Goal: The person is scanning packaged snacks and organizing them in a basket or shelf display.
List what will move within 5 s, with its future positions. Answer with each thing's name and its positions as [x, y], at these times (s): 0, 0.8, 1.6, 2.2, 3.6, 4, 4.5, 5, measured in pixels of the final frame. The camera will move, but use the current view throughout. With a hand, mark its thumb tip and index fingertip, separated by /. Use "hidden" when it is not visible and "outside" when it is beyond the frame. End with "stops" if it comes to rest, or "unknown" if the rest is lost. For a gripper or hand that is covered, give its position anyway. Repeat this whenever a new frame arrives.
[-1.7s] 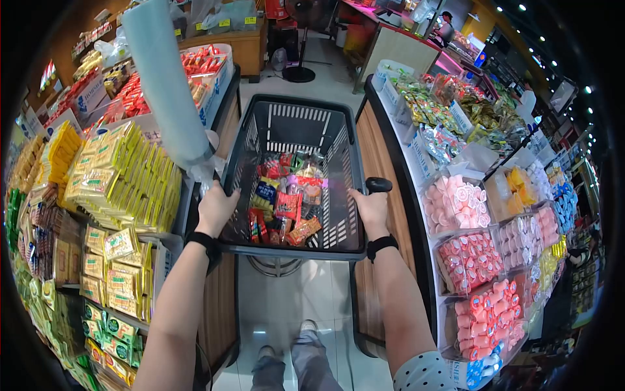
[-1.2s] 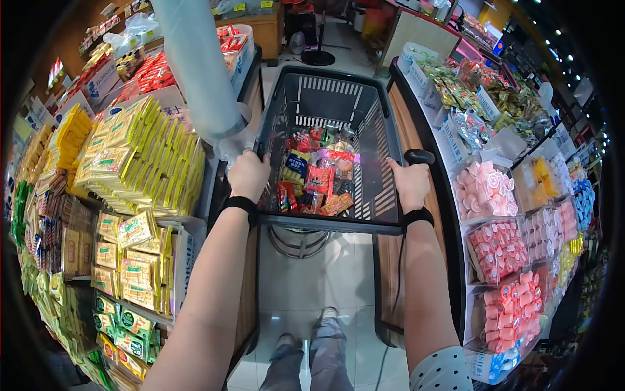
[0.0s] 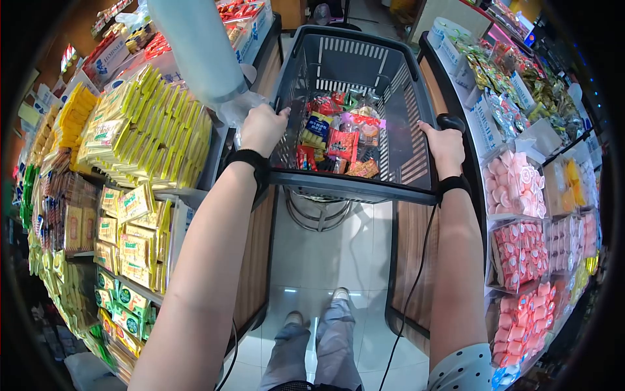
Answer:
dark gray shopping basket: [350, 119] [353, 110] [354, 106] [359, 98] [362, 82] [359, 75] [353, 68] [350, 62]
black barcode scanner: [450, 122] [450, 112] [447, 111] [442, 98] [438, 80] [433, 70] [426, 62] [420, 54]
stool with chrome ring base: [318, 212] [325, 202] [327, 197] [350, 183] [354, 165] [352, 154] [346, 140] [346, 128]
left hand: [287, 108]/[270, 119] [295, 95]/[276, 106] [288, 94]/[271, 105] [290, 85]/[269, 91] [304, 78]/[287, 91] [300, 70]/[282, 81] [301, 62]/[284, 72] [299, 54]/[284, 64]
right hand: [421, 123]/[449, 135] [422, 112]/[449, 124] [418, 111]/[446, 123] [415, 98]/[444, 108] [415, 83]/[438, 90] [410, 75]/[433, 80] [403, 67]/[426, 72] [398, 58]/[420, 63]

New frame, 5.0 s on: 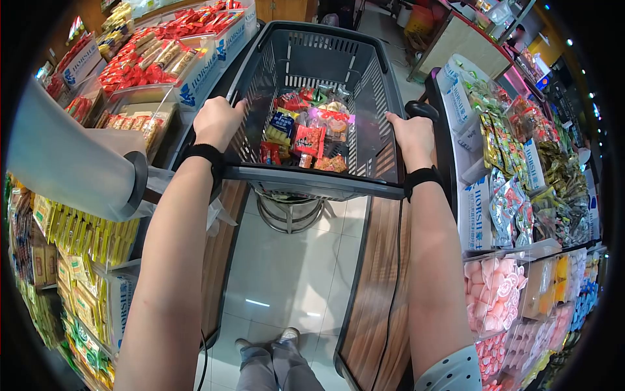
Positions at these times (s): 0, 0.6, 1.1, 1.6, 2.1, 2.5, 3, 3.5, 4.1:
dark gray shopping basket: [315, 115] [317, 100] [317, 87] [322, 65] [323, 54] [325, 47] [329, 44] [323, 38] [322, 27]
black barcode scanner: [422, 110] [417, 93] [412, 79] [406, 62] [400, 49] [395, 39] [394, 33] [385, 32] [385, 35]
stool with chrome ring base: [290, 212] [292, 196] [294, 180] [292, 149] [296, 129] [304, 117] [315, 113] [311, 103] hidden
left hand: [244, 100]/[225, 112] [253, 82]/[233, 95] [258, 66]/[240, 78] [270, 43]/[253, 51] [276, 32]/[261, 40] [283, 26]/[269, 33] [289, 21]/[273, 28] [283, 20]/[266, 30] [283, 20]/[272, 32]
right hand: [389, 113]/[418, 122] [386, 97]/[416, 105] [383, 83]/[411, 92] [380, 62]/[402, 73] [376, 50]/[397, 61] [375, 39]/[393, 49] [375, 34]/[391, 42] [366, 32]/[382, 40] [367, 32]/[383, 42]

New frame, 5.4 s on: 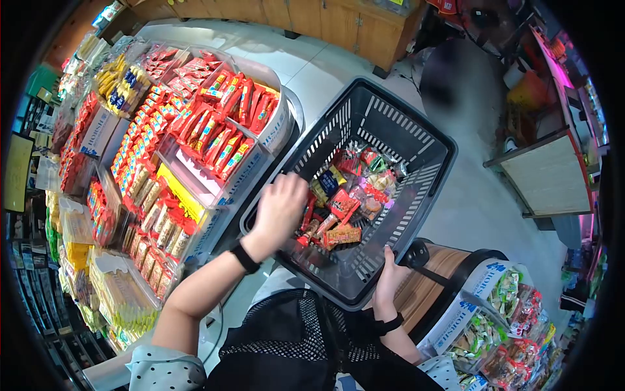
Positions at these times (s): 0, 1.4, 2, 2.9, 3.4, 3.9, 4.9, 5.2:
dark gray shopping basket: [353, 194] [374, 193] [355, 186] stops
black barcode scanner: [415, 256] [399, 254] [287, 244] [307, 243] [287, 241] [288, 240] [316, 288] [317, 290]
grain bar in clear red-ended wrapper: [325, 226] [284, 196] [277, 200] [132, 208] [129, 212] [130, 214] hidden hidden
left hand: [299, 201]/[300, 183] [277, 213]/[275, 178] [273, 214]/[271, 179] [140, 220]/[133, 208] [140, 222]/[132, 212] [173, 215]/[170, 205] [339, 223]/[336, 215] [329, 235]/[324, 214]
right hand: [390, 246]/[398, 242] [385, 258]/[406, 255] [286, 248]/[295, 242] [308, 253]/[311, 244] [286, 254]/[295, 255] [288, 253]/[298, 249] [327, 294]/[333, 274] [331, 293]/[333, 277]

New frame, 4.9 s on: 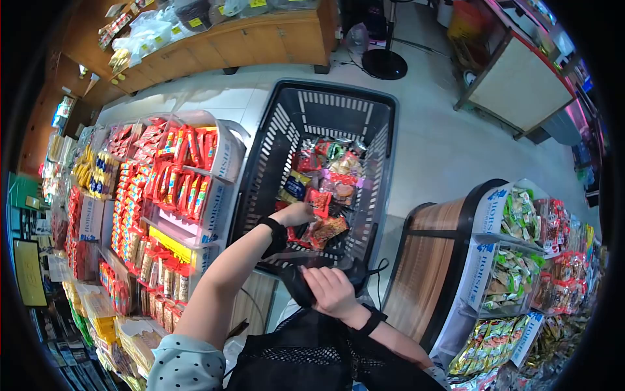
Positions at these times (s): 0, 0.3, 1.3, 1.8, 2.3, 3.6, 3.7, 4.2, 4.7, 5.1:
black barcode scanner: [298, 284] [299, 286] [293, 278] [295, 271] stops
grain bar in clear red-ended wrapper: [299, 230] [313, 223] [276, 247] [157, 262] [132, 267] hidden hidden hidden hidden hidden
red snack bar with blue-yellow label: hidden hidden hidden hidden hidden hidden [311, 217] [299, 185] [266, 239] [192, 209]
left hand: [316, 220]/[312, 213] [315, 235]/[306, 218] [277, 254]/[272, 242] [164, 271]/[153, 262] [140, 259]/[133, 254] [306, 211]/[311, 214] [313, 221]/[310, 224] [302, 198]/[296, 200] [265, 242]/[270, 239] [196, 214]/[203, 213]
right hand: [313, 288]/[309, 266] [316, 285]/[310, 269] [300, 281]/[300, 264] [295, 276]/[302, 260] [299, 275]/[301, 258] [307, 275]/[305, 259] [307, 275]/[304, 259] [312, 276]/[308, 259] [300, 276]/[300, 259] [298, 276]/[301, 261]

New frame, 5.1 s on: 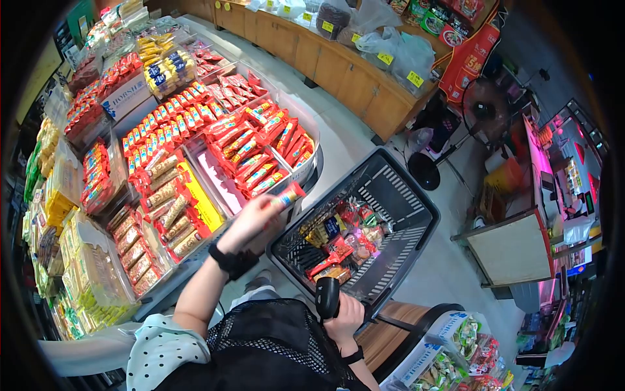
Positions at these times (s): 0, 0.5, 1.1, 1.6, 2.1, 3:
red snack bar with blue-yellow label: [287, 196] [249, 149] stops
red snack bar with blue-yellow label: [327, 263] [327, 263] [333, 260] [337, 259] [354, 242] [324, 259]
left hand: [283, 202]/[282, 203] [261, 169]/[250, 150] [324, 276]/[325, 270] [328, 269]/[326, 264] [348, 253]/[352, 247] [312, 266]/[305, 257]

